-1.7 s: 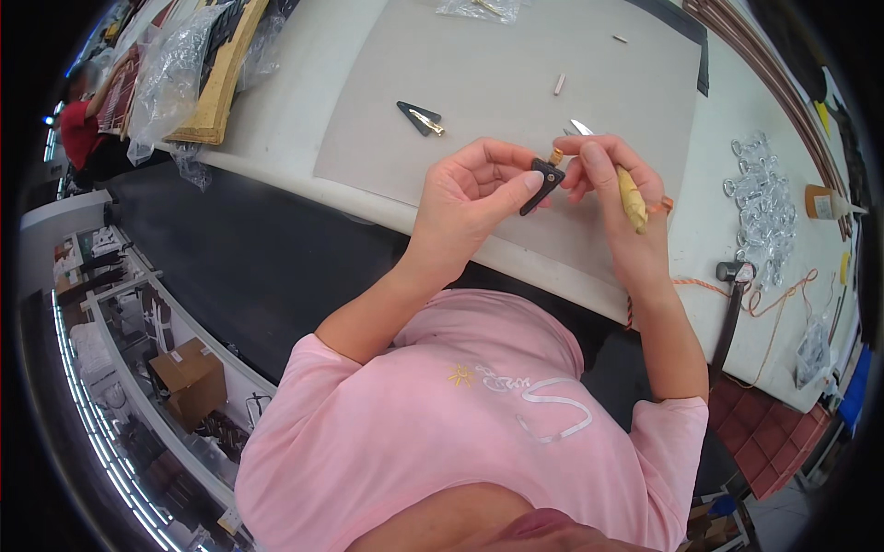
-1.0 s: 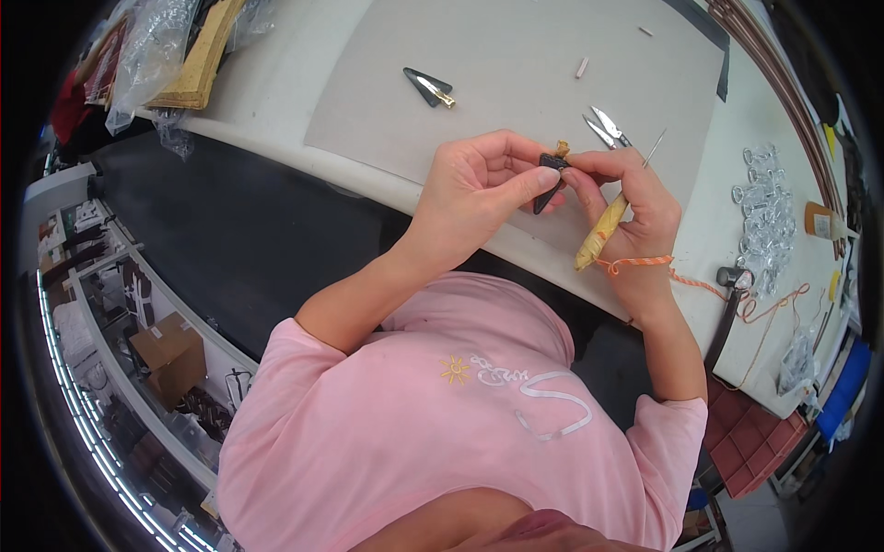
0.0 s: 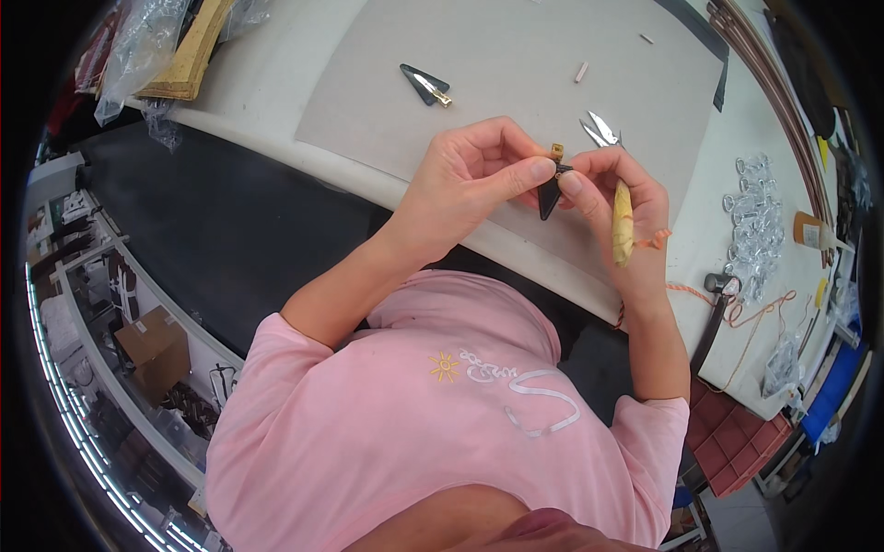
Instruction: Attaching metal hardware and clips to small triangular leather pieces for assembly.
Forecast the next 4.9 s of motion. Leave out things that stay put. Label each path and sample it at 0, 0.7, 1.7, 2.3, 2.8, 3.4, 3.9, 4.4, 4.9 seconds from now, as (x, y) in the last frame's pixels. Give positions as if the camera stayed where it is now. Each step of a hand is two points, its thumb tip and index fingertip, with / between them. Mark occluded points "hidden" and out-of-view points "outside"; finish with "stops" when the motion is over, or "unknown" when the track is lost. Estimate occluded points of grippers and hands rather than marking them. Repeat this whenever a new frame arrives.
black triangular leather piece with gold clip: (552, 185) (560, 163) (545, 175) (547, 152) (549, 166) (550, 166) (547, 183) (553, 165) (554, 169)
yellow-handled awl with orange cord: (623, 215) (631, 198) (612, 215) (621, 209) (613, 224) (618, 204) (611, 200) (639, 194) (627, 192)
left hand: (546, 164)/(547, 167) (542, 148)/(556, 144) (536, 154)/(532, 162) (544, 160)/(547, 137) (554, 171)/(552, 155) (550, 172)/(554, 148) (546, 163)/(549, 162) (561, 188)/(564, 169) (558, 177)/(565, 174)
right hand: (563, 178)/(566, 176) (576, 153)/(571, 153) (554, 176)/(565, 169) (576, 159)/(579, 138) (571, 170)/(578, 157) (568, 158)/(566, 166) (561, 162)/(566, 176) (590, 138)/(567, 144) (574, 144)/(567, 154)

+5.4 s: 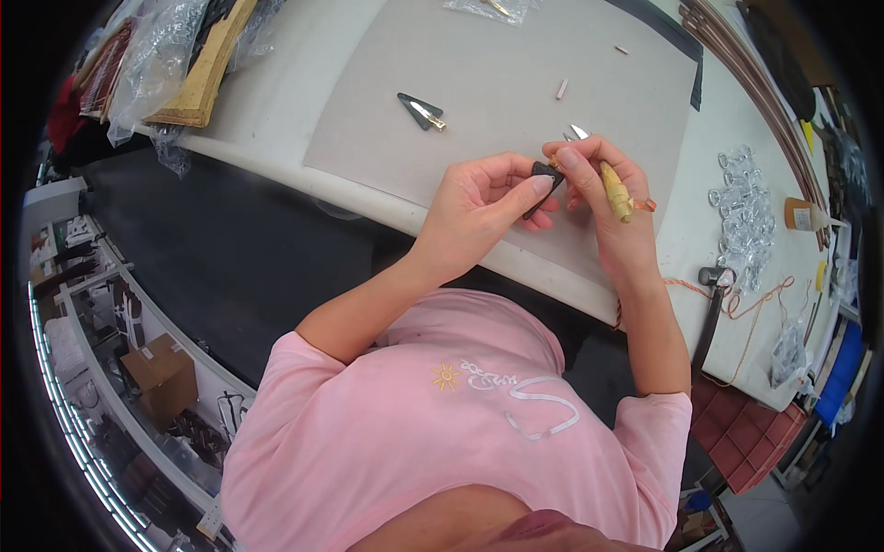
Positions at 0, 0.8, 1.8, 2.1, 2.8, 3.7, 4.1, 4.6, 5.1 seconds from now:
black triangular leather piece with gold clip: (544, 181) (544, 175) (544, 177) (541, 174) (528, 175) (488, 155) (478, 182) (466, 186) (464, 188)
yellow-handled awl with orange cord: (615, 189) (614, 187) (617, 195) (627, 214) (613, 204) (670, 162) stops
red and black thread snips: (577, 134) (577, 134) (577, 134) (577, 134) (577, 134) (577, 134) (601, 142) (531, 187) (521, 190)
left hand: (546, 181)/(554, 186) (550, 179)/(556, 175) (543, 186)/(545, 180) (528, 173)/(544, 172) (518, 162)/(534, 160) (492, 167)/(509, 154) (489, 193)/(503, 185) (487, 197)/(499, 192) (484, 200)/(494, 197)
right hand: (563, 151)/(553, 155) (564, 147)/(546, 151) (563, 156)/(547, 153) (578, 169)/(564, 152) (559, 166)/(556, 176) (650, 168)/(629, 155) (614, 166)/(611, 139) (527, 205)/(535, 188) (520, 206)/(529, 193)

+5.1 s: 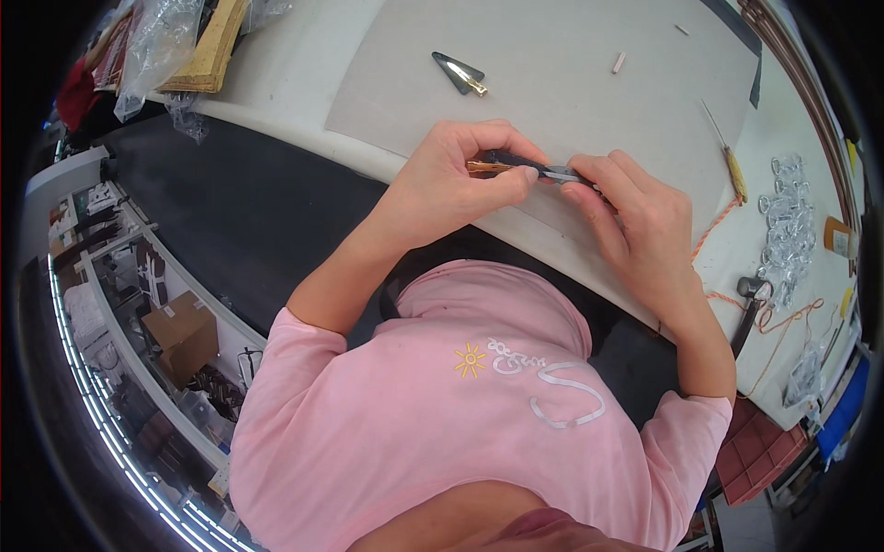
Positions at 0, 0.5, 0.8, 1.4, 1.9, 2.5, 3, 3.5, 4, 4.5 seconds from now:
red and black thread snips: (573, 177) (588, 174) (574, 179) (570, 178) (560, 178) (592, 173) (565, 181) (606, 164) (569, 180) (597, 168)
right hand: (567, 191)/(579, 176) (584, 182)/(590, 167) (567, 190)/(577, 172) (563, 189)/(575, 174) (565, 191)/(572, 178) (587, 181)/(596, 164) (565, 192)/(573, 178) (595, 174)/(602, 163) (563, 192)/(573, 178) (580, 182)/(585, 173)

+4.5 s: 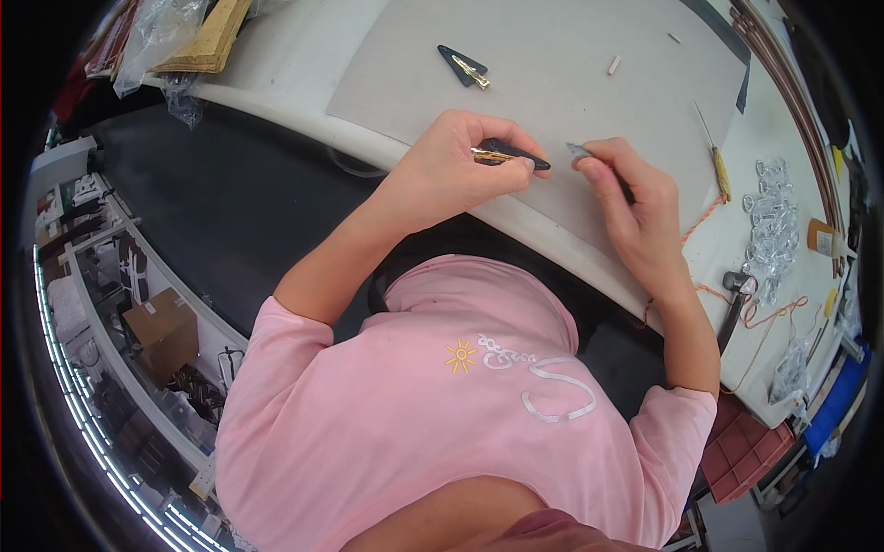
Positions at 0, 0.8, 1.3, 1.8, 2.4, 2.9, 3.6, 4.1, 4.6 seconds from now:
black triangular leather piece with gold clip: (508, 155) (505, 155) (506, 156) (507, 160) (535, 172) (595, 147) (617, 172) (694, 246) (637, 172)
red and black thread snips: (593, 159) (565, 173) (566, 174) (560, 177) (601, 161) (653, 158) (670, 145) stops
left hand: (528, 172)/(540, 176) (524, 173)/(536, 173) (522, 177)/(536, 177) (522, 181)/(537, 178) (554, 188)/(581, 149) (560, 137)/(567, 130) (606, 149)/(603, 145) (703, 217)/(690, 217) (632, 178)/(638, 177)
right hand: (575, 173)/(579, 166) (558, 186)/(569, 179) (564, 182)/(574, 171) (560, 191)/(573, 184) (579, 164)/(581, 176) (634, 151)/(636, 161) (693, 212)/(685, 214) (673, 264)/(675, 260) (653, 199)/(644, 185)

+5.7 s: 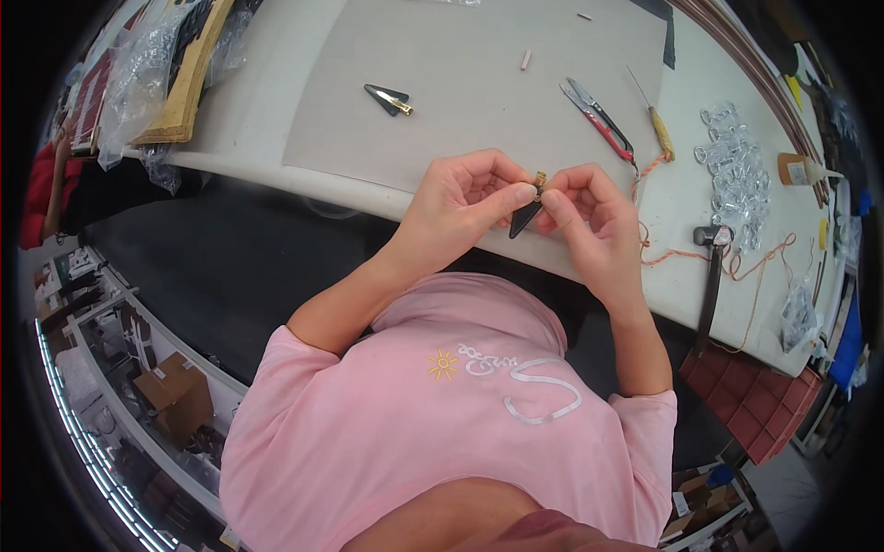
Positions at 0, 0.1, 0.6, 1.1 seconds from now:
black triangular leather piece with gold clip: (526, 210) (529, 199) (530, 203) (532, 178)
left hand: (529, 190)/(531, 189) (530, 188)/(530, 188) (521, 185)/(522, 191) (510, 164)/(527, 166)
right hand: (550, 195)/(550, 188) (558, 187)/(557, 186) (539, 179)/(542, 186) (550, 158)/(547, 161)

